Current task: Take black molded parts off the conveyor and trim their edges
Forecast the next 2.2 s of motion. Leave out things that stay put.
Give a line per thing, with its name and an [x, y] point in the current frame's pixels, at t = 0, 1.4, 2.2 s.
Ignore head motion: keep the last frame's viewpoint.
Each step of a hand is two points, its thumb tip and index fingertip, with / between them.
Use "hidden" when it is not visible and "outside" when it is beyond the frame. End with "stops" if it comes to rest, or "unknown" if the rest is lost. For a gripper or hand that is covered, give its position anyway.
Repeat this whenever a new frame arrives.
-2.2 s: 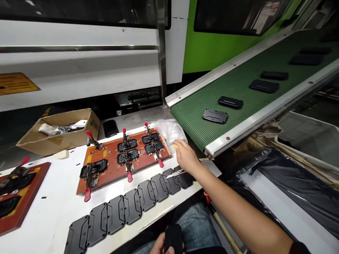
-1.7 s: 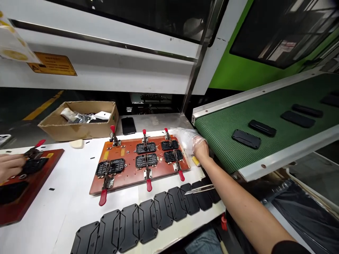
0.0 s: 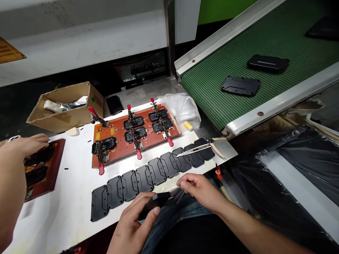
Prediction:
black molded cover: [155, 203] [137, 186] [141, 216]
clear plastic bag: [177, 195] [157, 187] [155, 178]
left hand: [157, 209]/[160, 201] [148, 191]/[148, 199] [148, 216]/[142, 201]
right hand: [179, 184]/[178, 187] [167, 181]/[162, 178] [164, 173]/[160, 172]

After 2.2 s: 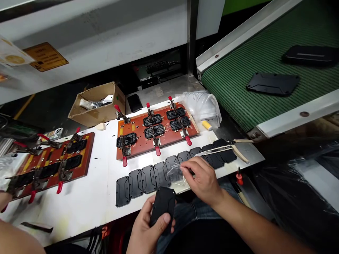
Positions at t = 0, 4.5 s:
black molded cover: [123, 192] [167, 174]
left hand: [171, 209]/[162, 194] [171, 189]/[168, 175]
right hand: [185, 170]/[180, 169] [191, 154]/[194, 159]

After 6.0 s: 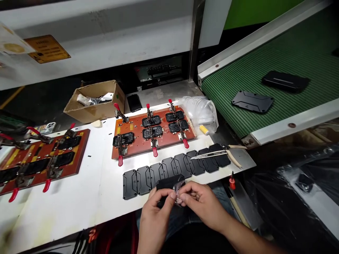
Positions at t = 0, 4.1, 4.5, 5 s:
black molded cover: [130, 184] [155, 182] [182, 185] [176, 185]
clear plastic bag: hidden [196, 135] [192, 172] [190, 167]
left hand: [173, 191]/[172, 194] [158, 184]/[160, 177] [179, 179]/[180, 181] [177, 177]/[176, 177]
right hand: [180, 193]/[180, 195] [196, 131]/[193, 138] [199, 166]/[191, 167] [203, 166]/[201, 169]

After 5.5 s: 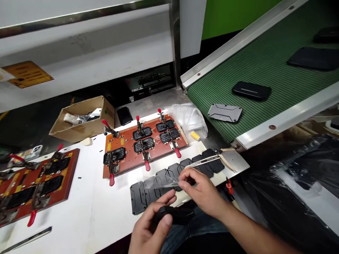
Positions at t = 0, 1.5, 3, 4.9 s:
black molded cover: hidden [163, 209] [170, 195] hidden
black molded cover: [225, 112] [225, 112] [225, 112] [200, 130]
clear plastic bag: [162, 183] [163, 191] [171, 191] hidden
right hand: [180, 182]/[180, 183] [180, 184]/[179, 182] [165, 217]/[158, 214] unknown

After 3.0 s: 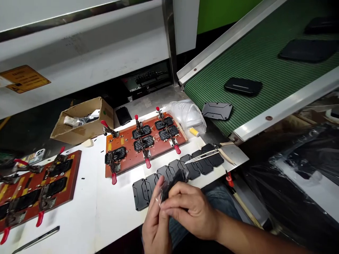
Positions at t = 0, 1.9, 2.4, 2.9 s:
black molded cover: [217, 111] [196, 125] [63, 235] [47, 247]
black molded housing: [243, 86] [243, 86] [196, 131] [141, 185]
left hand: [164, 202]/[162, 186] [185, 122]/[186, 111] [75, 220]/[66, 220] [85, 221]/[88, 211]

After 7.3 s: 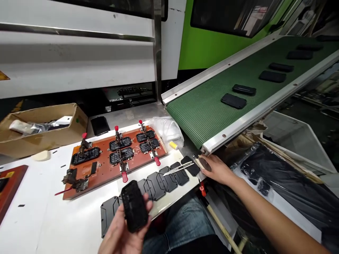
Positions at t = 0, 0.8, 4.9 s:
black molded housing: [134, 205] outside hidden
cream-handled cutters: [202, 162] outside [198, 157]
left hand: [124, 216]/[130, 198] outside/[108, 222] unknown
right hand: [203, 168]/[200, 156] outside [180, 171]/[178, 171]

